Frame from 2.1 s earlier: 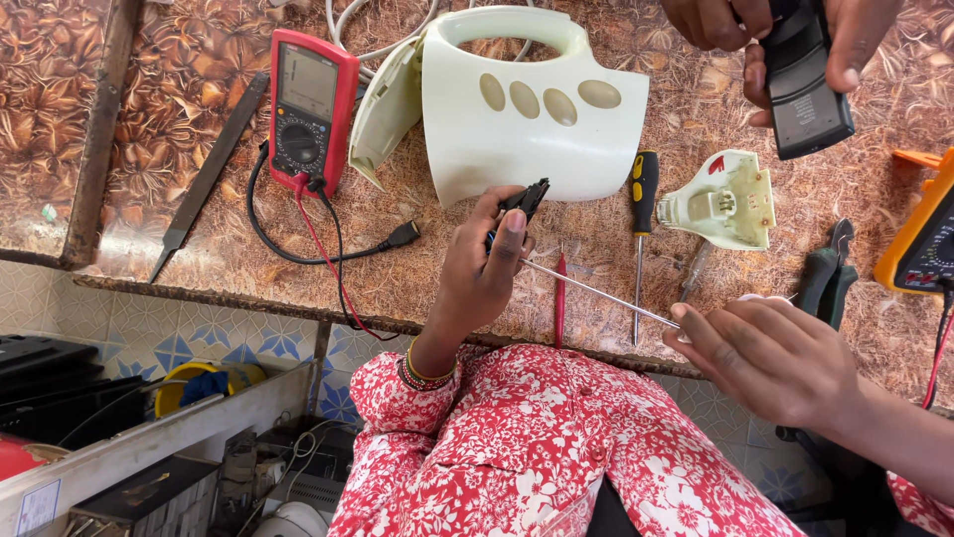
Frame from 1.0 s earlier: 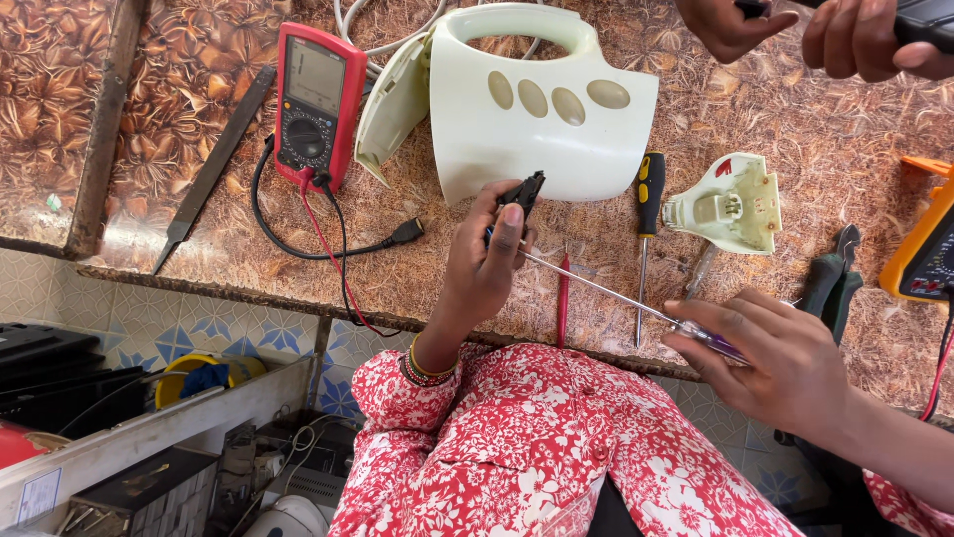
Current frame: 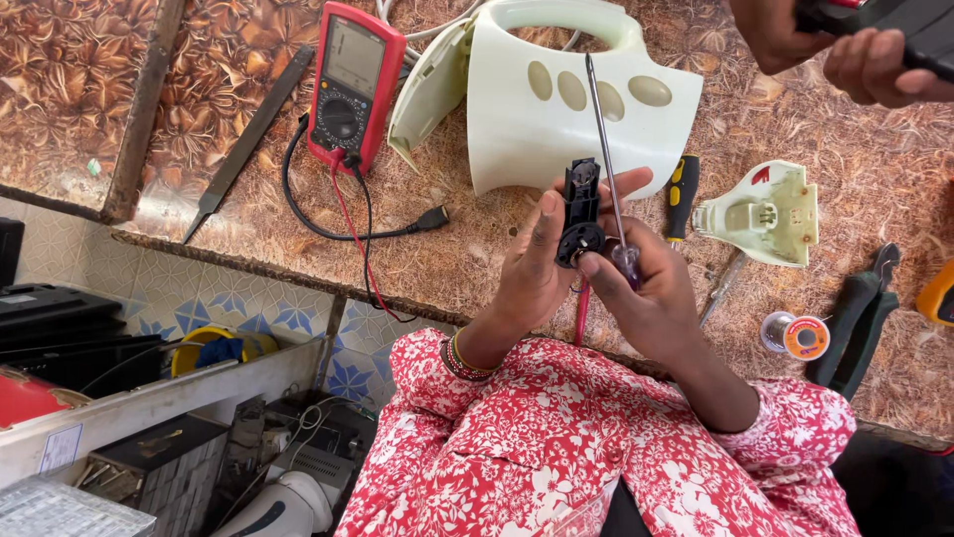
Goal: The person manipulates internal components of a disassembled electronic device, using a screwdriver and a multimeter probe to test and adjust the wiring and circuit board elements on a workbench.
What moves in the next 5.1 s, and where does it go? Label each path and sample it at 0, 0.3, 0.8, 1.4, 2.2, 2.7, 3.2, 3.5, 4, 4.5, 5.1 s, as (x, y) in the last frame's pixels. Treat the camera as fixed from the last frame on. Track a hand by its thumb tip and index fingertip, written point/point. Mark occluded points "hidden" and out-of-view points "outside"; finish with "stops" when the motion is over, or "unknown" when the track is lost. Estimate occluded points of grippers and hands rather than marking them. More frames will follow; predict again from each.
black kettle switch assembly with wires: (580, 213) (582, 213) (632, 198) (633, 206) (631, 218) (648, 202) (617, 209) (605, 215) (579, 219) (556, 212) (552, 213)
purple-handled screwdriver: (611, 179) (606, 180) (684, 169) (658, 179) (666, 178) (697, 176) (671, 174) (716, 164) (658, 217) (609, 276) (597, 217)
left hand: (551, 193)/(609, 184) (556, 203)/(604, 186) (589, 230)/(612, 191) (578, 227)/(594, 215) (604, 245)/(596, 224) (595, 243)/(616, 216) (610, 247)/(633, 216) (588, 233)/(628, 211) (596, 266)/(606, 224) (543, 207)/(583, 207) (530, 196)/(580, 207)
right hand: (589, 259)/(584, 232) (586, 252)/(585, 247) (643, 242)/(630, 230) (669, 245)/(611, 227) (661, 261)/(619, 246) (678, 244)/(636, 223) (638, 251)/(621, 240) (655, 238)/(648, 208) (623, 239)/(628, 228) (577, 295)/(576, 284) (576, 267)/(579, 254)

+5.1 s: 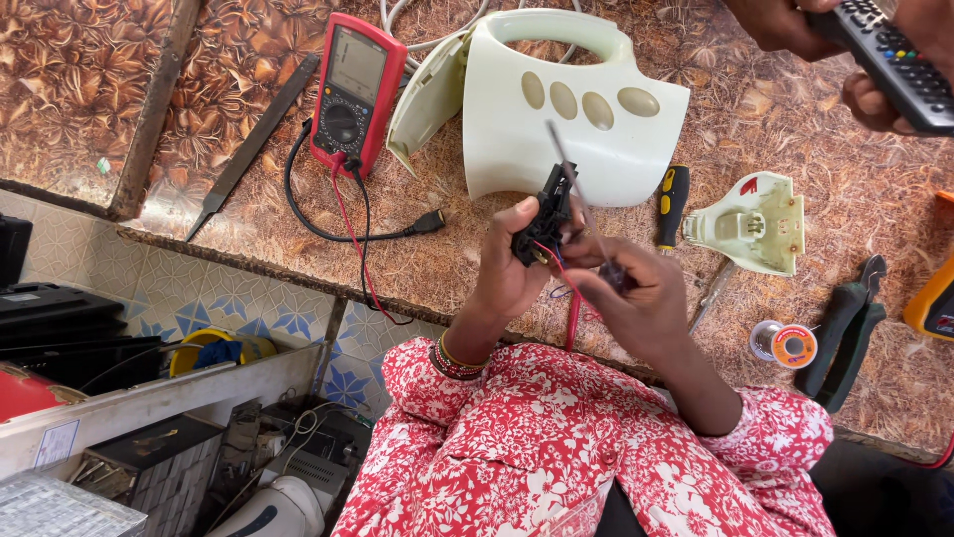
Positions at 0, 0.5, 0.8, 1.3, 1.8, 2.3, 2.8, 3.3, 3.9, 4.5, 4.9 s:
black kettle switch assembly with wires: (547, 216) (546, 216) (573, 232) (563, 226) (516, 208) (514, 218) (519, 216) (493, 231) (347, 287) (406, 369) (389, 324)
purple-handled screwdriver: (587, 216) (593, 222) (636, 181) (656, 174) (646, 276) (581, 236) (571, 230) stops
red multimeter probe: (572, 313) (572, 313) (572, 313) (572, 313) (572, 313) (572, 313) (572, 313) (571, 321) (583, 271) (582, 335) (520, 386)
left hand: (526, 200)/(575, 211) (528, 192)/(571, 210) (558, 225)/(587, 234) (557, 216)/(597, 211) (511, 202)/(546, 204) (501, 206)/(547, 202) (511, 214)/(552, 198) (483, 224)/(524, 212) (333, 287)/(364, 267) (385, 379)/(425, 379) (364, 332)/(408, 327)
right hand: (570, 269)/(573, 256) (576, 264)/(581, 262) (594, 252)/(602, 238) (621, 230)/(611, 213) (654, 315)/(654, 299) (598, 258)/(593, 229) (594, 297)/(571, 292) (576, 297)/(575, 285) (613, 233)/(549, 282) (553, 302)/(514, 280) (494, 339)/(485, 367)

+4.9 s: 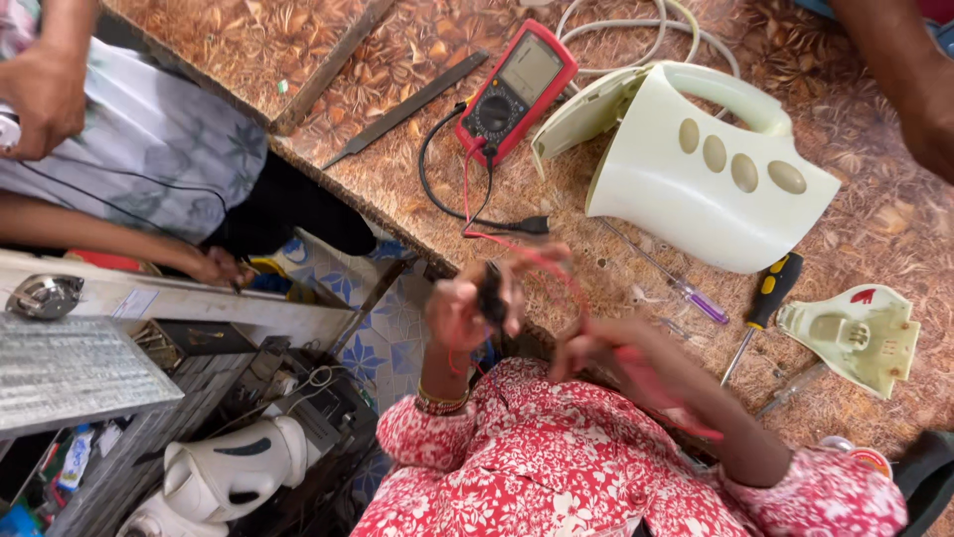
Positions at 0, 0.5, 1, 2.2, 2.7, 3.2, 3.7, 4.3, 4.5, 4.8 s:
black kettle switch assembly with wires: (490, 295) (524, 324) (391, 179) (529, 221) (680, 243) (678, 247) (673, 245) (682, 240) (670, 225) (657, 215)
red multimeter probe: (641, 370) (693, 365) (916, 465) outside (857, 450) (883, 475) (881, 470) (813, 428) (796, 437) (757, 423)
black multimeter probe: hidden hidden (731, 422) outside (765, 343) (792, 370) (781, 371) (722, 332) (704, 317) (687, 315)
left hand: (468, 294)/(505, 305) (498, 335)/(543, 361) (366, 183)/(379, 180) (507, 204)/(537, 198) (668, 237)/(685, 233) (675, 242)/(707, 241) (649, 234)/(693, 229) (664, 262)/(686, 213) (663, 251)/(683, 203) (654, 264)/(667, 214)
right hand: (576, 345)/(556, 368) (596, 370)/(564, 362) (806, 456)/(758, 444) outside (850, 422)/(807, 372) (882, 465)/(844, 406) (871, 455)/(832, 399) (774, 391)/(748, 344) (744, 389)/(723, 342) (696, 382)/(690, 335)

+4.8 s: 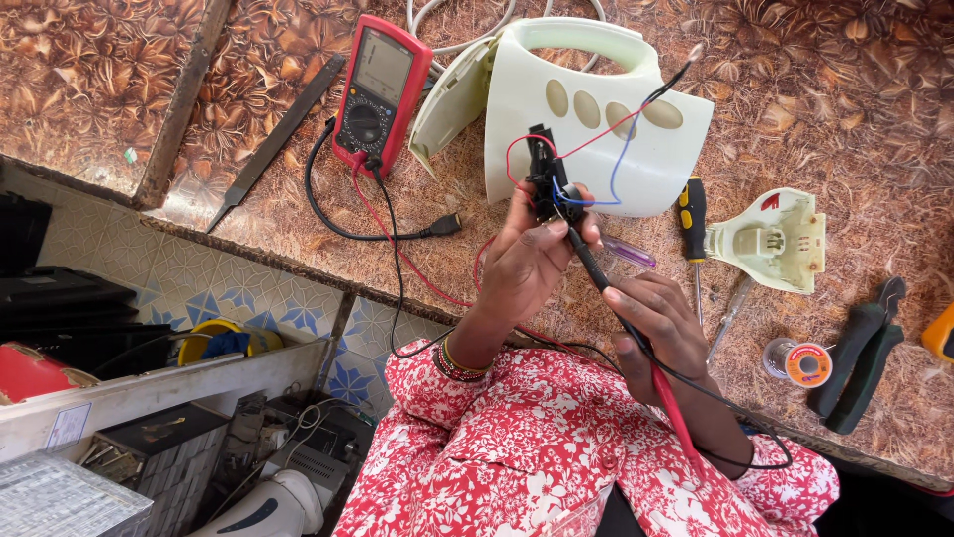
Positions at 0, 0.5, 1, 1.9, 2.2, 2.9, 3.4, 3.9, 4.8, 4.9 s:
black kettle switch assembly with wires: (550, 179) (552, 179) (541, 192) (532, 193) (526, 197) (566, 239) (564, 260) (569, 258) (582, 249) (583, 249)
red multimeter probe: (666, 392) (643, 394) (660, 388) (658, 392) (654, 382) (742, 333) (714, 329) (714, 302) (722, 265) (722, 266)
black multimeter probe: (599, 277) (580, 281) (590, 272) (581, 279) (586, 293) (582, 350) (573, 364) (576, 368) (582, 360) (582, 361)
left hand: (560, 230)/(560, 173) (541, 214)/(565, 181) (547, 224)/(561, 185) (546, 222)/(561, 189) (540, 227)/(555, 193) (570, 278)/(602, 245) (561, 302)/(595, 279) (565, 302)/(608, 272) (574, 287)/(613, 248) (573, 288)/(613, 249)
right hand: (623, 343)/(607, 297) (598, 343)/(580, 297) (617, 333)/(596, 290) (615, 340)/(592, 297) (611, 346)/(608, 286) (712, 292)/(713, 280) (670, 338)/(645, 296) (648, 301)/(622, 280) (651, 263)/(629, 265) (650, 262)/(629, 266)

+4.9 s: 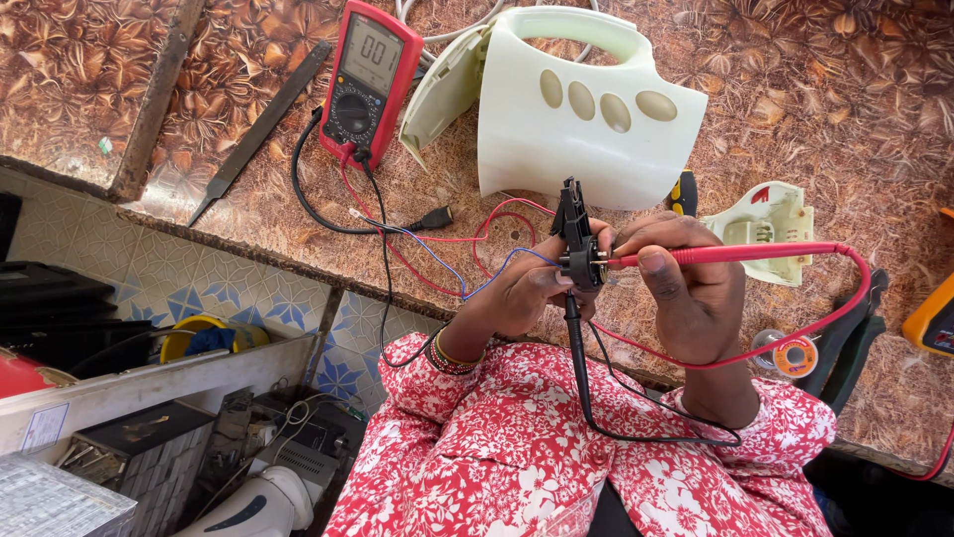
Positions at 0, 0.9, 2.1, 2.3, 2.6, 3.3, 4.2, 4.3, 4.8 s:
black kettle switch assembly with wires: (577, 239) (575, 233) (538, 168) (539, 166) (548, 170) (539, 179) (531, 190) stops
red multimeter probe: (718, 254) (716, 255) (630, 302) (632, 301) (632, 297) (624, 301) stops
black multimeter probe: (577, 351) (576, 345) (578, 265) (580, 262) stops
left hand: (568, 277)/(608, 238) (568, 271)/(610, 230) (555, 206)/(553, 157) (565, 211)/(559, 180) (542, 208)/(565, 163) (549, 219)/(564, 162) (546, 219)/(548, 177) (547, 221)/(551, 173) (553, 213)/(549, 172)
right hand: (647, 250)/(624, 255) (650, 252)/(624, 245) (588, 289)/(581, 251) stops

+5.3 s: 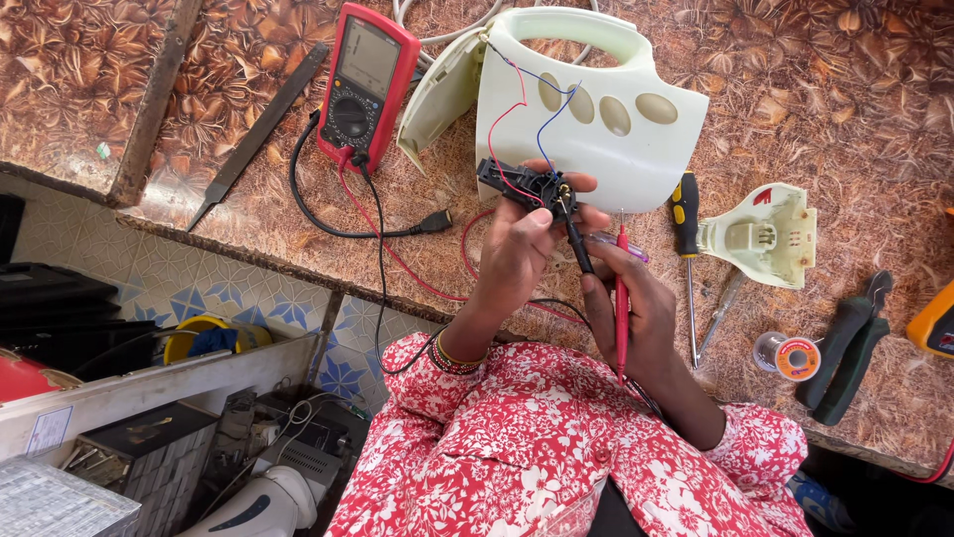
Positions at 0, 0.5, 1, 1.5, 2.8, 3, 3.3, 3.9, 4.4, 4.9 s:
black kettle switch assembly with wires: (525, 186) (527, 190) (533, 186) (540, 187) (629, 210) (643, 195) (638, 194) (611, 205) (603, 190) (546, 163)
red multimeter probe: (622, 303) (625, 312) (621, 311) (624, 312) (642, 224) (591, 222) (571, 232) (630, 236) (656, 264) (615, 289)
black multimeter probe: (580, 254) (579, 261) (576, 260) (576, 268) (598, 248) hidden hidden hidden hidden (568, 270)
left hand: (545, 219)/(550, 171) (554, 226)/(552, 172) (552, 221)/(562, 175) (562, 229)/(574, 182) (621, 246)/(616, 206) (620, 264)/(600, 241) (634, 255)/(601, 237) (611, 246)/(599, 203) (608, 230)/(586, 173) (568, 200)/(563, 160)
right hand: (595, 278)/(591, 243) (588, 290)/(586, 255) (588, 288)/(587, 256) (594, 294)/(589, 266) (606, 236)/(630, 229) (587, 238)/(607, 222) (570, 248)/(592, 224) (596, 238)/(597, 219) (607, 235)/(616, 211) (563, 264)/(556, 267)

